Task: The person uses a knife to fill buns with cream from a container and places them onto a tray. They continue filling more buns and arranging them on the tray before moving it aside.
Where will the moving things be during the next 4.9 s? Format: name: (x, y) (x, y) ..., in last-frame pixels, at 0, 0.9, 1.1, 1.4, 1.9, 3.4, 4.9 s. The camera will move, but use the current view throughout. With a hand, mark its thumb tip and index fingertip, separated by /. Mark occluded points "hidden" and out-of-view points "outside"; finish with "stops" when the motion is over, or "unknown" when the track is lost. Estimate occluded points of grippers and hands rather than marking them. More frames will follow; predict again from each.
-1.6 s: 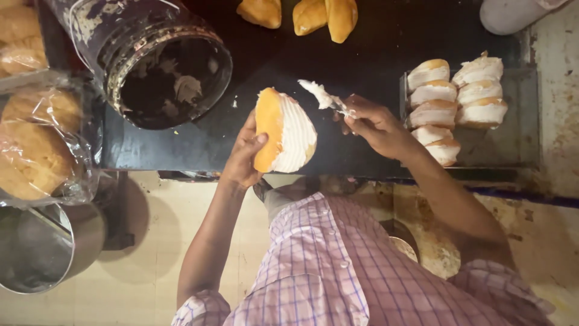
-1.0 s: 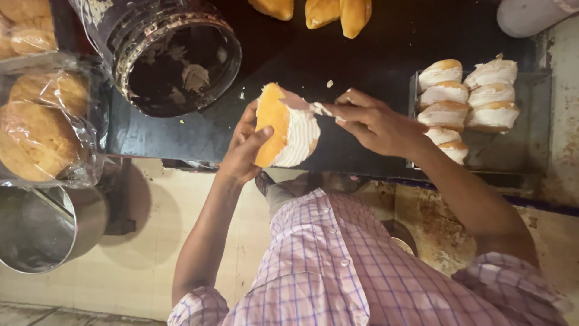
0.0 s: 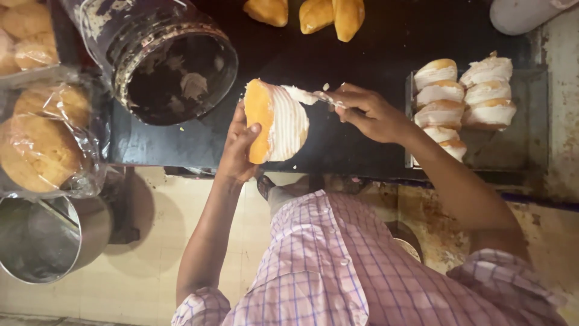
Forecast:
knife with orange handle: (337, 102) (384, 126) (441, 156) (529, 208) outside (578, 201) (265, 107)
split bun: (275, 121) (273, 123) (310, 142) (385, 167) (541, 170) (488, 125) (488, 125)
split bun: (267, 11) (267, 11) (267, 11) (267, 11) (267, 11) (267, 11) (171, 165)
left hand: (257, 125)/(256, 96) (282, 132)/(272, 99) (328, 156)/(331, 122) (412, 186)/(422, 165) (562, 188)/(555, 167) (408, 79)/(405, 54) (159, 179)/(173, 160)
right hand: (338, 112)/(323, 101) (385, 142)/(386, 121) (434, 170)/(446, 146) (519, 218)/(533, 203) outside (575, 208)/(559, 201) (273, 120)/(262, 104)

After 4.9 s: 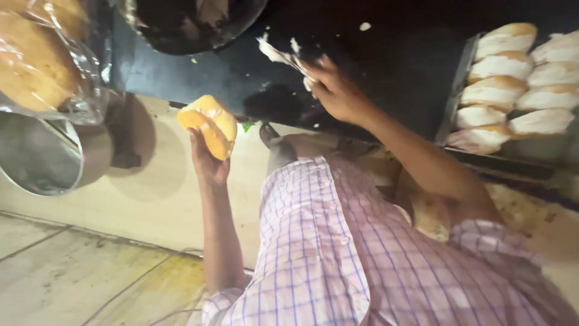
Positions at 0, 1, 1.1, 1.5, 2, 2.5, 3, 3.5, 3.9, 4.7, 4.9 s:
knife with orange handle: (303, 69) (216, 66) (223, 75) (282, 94) (350, 102) (385, 93) (389, 96) (387, 99) (410, 101) (401, 129) (425, 121)
split bun: (209, 125) (133, 176) (134, 166) (231, 125) (313, 126) (312, 122) (327, 122) (334, 99) (338, 82) (343, 52) (345, 54)
left hand: (190, 132)/(203, 114) (95, 185)/(124, 165) (98, 171)/(126, 151) (199, 118)/(226, 105) (296, 113)/(318, 101) (306, 113)/(320, 100) (331, 107)/(343, 100) (334, 80)/(341, 79) (338, 85)/(344, 64) (339, 54)/(348, 39) (332, 60)/(344, 43)
right hand: (310, 84)/(300, 64) (162, 30)/(163, 37) (182, 49)/(186, 61) (285, 104)/(275, 97) (353, 117)/(343, 94) (390, 107)/(379, 93) (398, 111)/(387, 95) (400, 116)/(386, 95) (414, 113)/(395, 94) (402, 143)/(391, 120) (417, 133)/(413, 114)

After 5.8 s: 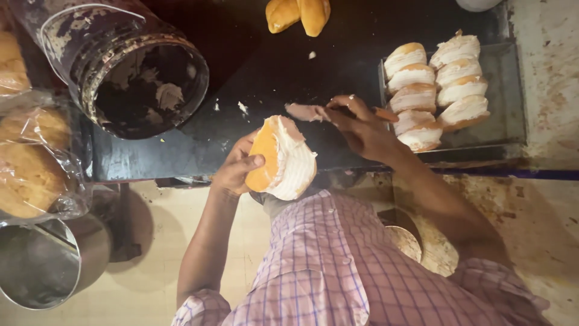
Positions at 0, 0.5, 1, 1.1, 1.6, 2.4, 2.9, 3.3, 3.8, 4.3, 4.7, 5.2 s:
knife with orange handle: (333, 113) (323, 123) (332, 137) (326, 142) (319, 113) (373, 154) (543, 213) outside outside outside outside (544, 185)
split bun: (280, 158) (276, 141) (262, 121) (258, 120) (267, 137) (276, 127) (415, 167) (532, 144) (513, 150) (510, 150) (511, 153) (481, 132)
left hand: (262, 159)/(280, 131) (263, 138)/(273, 118) (248, 116)/(253, 102) (244, 115)/(251, 102) (248, 137)/(262, 116) (274, 125)/(276, 101) (446, 171)/(457, 141) (545, 154)/(544, 134) (525, 170)/(529, 142) (531, 167)/(529, 130) (515, 174)/(527, 134) (342, 109)/(335, 102)
right hand: (341, 127)/(326, 113) (336, 135)/(318, 119) (336, 149)/(307, 138) (334, 155)/(305, 144) (328, 127)/(313, 115) (370, 168)/(370, 149) (532, 223)/(530, 212) outside outside outside outside (542, 192)/(538, 177)

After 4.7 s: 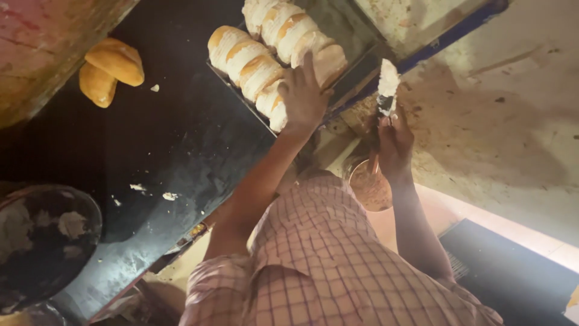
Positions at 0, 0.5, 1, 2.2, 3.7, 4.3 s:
knife with orange handle: (385, 109) (316, 112) (254, 140) (72, 290) (45, 280) (89, 249)
split bun: (328, 65) (287, 72) stops
split bun: (97, 85) (97, 85) (75, 98) outside (100, 283) (107, 286)
left hand: (330, 92)/(303, 56) (157, 154)/(149, 153) (66, 114)/(60, 129) outside outside/(29, 312) outside/(25, 313)
right hand: (386, 117)/(378, 105) (317, 121)/(310, 107) (258, 153)/(255, 152) (85, 290)/(55, 292) (60, 287)/(46, 285) (100, 246)/(75, 258)

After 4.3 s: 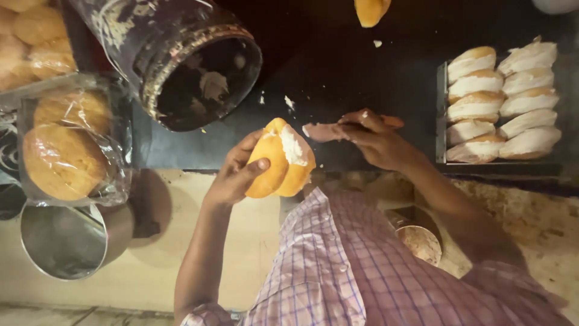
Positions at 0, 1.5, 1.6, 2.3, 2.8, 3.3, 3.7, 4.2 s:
knife with orange handle: (348, 130) (369, 129) (373, 105) (370, 100) (361, 116) (352, 135) (368, 140) (344, 108)
split bun: (280, 159) (300, 108) (305, 117) (311, 133) (304, 117) (291, 101) (288, 101) (299, 145)
left hand: (265, 160)/(273, 129) (277, 111)/(287, 87) (280, 117)/(296, 93) (292, 136)/(302, 103) (289, 117)/(291, 89) (277, 107)/(274, 85) (265, 109)/(270, 81) (279, 146)/(290, 116)
right hand: (351, 135)/(337, 127) (368, 135)/(355, 124) (371, 125)/(361, 109) (372, 115)/(358, 99) (364, 128)/(342, 119) (351, 143)/(331, 135) (367, 146)/(356, 136) (354, 121)/(339, 109)

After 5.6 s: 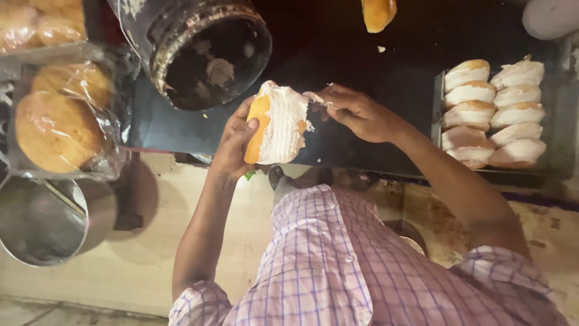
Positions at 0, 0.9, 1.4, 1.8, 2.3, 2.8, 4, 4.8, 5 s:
knife with orange handle: (322, 101) (458, 186) (537, 269) (546, 286) (561, 262) (546, 234) hidden hidden hidden
split bun: (276, 124) (382, 156) outside outside outside outside hidden hidden hidden
split bun: (378, 14) (378, 14) (378, 14) (378, 14) (378, 14) (443, 9) (190, 208) (183, 199) (198, 197)
left hand: (254, 120)/(265, 97) (370, 164)/(381, 113) outside outside (578, 128)/outside (413, 9)/(388, 18) (171, 216)/(178, 199) (166, 190)/(178, 182) (180, 192)/(191, 180)
right hand: (330, 115)/(312, 99) (456, 196)/(453, 179) (523, 283)/(522, 271) (547, 295)/(533, 278) (560, 270)/(549, 254) (548, 244)/(538, 230) (211, 72)/(216, 71) (199, 75)/(205, 79) (199, 73)/(205, 77)

